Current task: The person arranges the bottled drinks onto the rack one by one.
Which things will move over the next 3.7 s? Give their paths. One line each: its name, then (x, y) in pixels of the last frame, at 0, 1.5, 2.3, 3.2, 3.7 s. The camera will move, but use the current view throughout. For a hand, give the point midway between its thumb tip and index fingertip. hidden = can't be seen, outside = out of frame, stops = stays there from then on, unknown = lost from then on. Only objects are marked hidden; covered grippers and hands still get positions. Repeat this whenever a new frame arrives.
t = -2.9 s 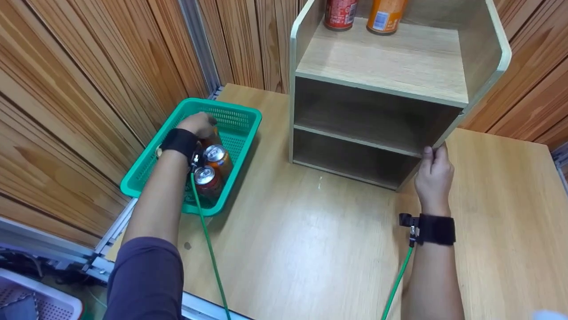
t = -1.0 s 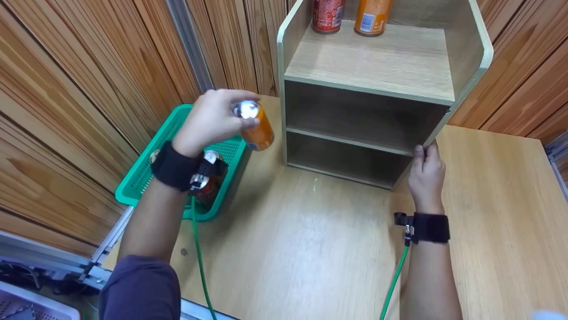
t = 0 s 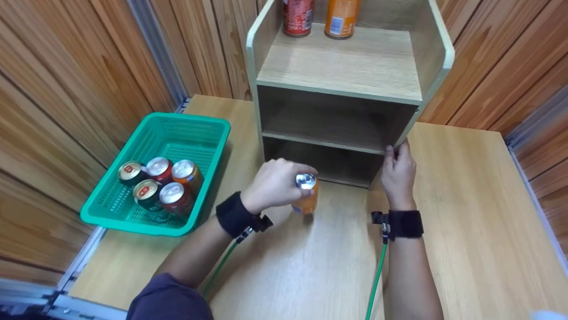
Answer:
orange soda can: (305, 194) (317, 208) (315, 207) stops
left hand: (317, 183) (332, 199) (334, 192) (281, 116) (258, 96)

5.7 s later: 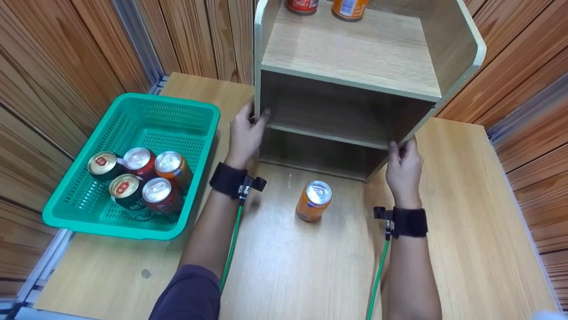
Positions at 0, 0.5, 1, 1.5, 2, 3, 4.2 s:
orange soda can: (313, 202) (313, 202) (313, 202) (314, 201) (313, 202) (336, 183) (425, 119)
right hand: (400, 137) (446, 136) (356, 162) (318, 196) (315, 201) (340, 179) (422, 123)

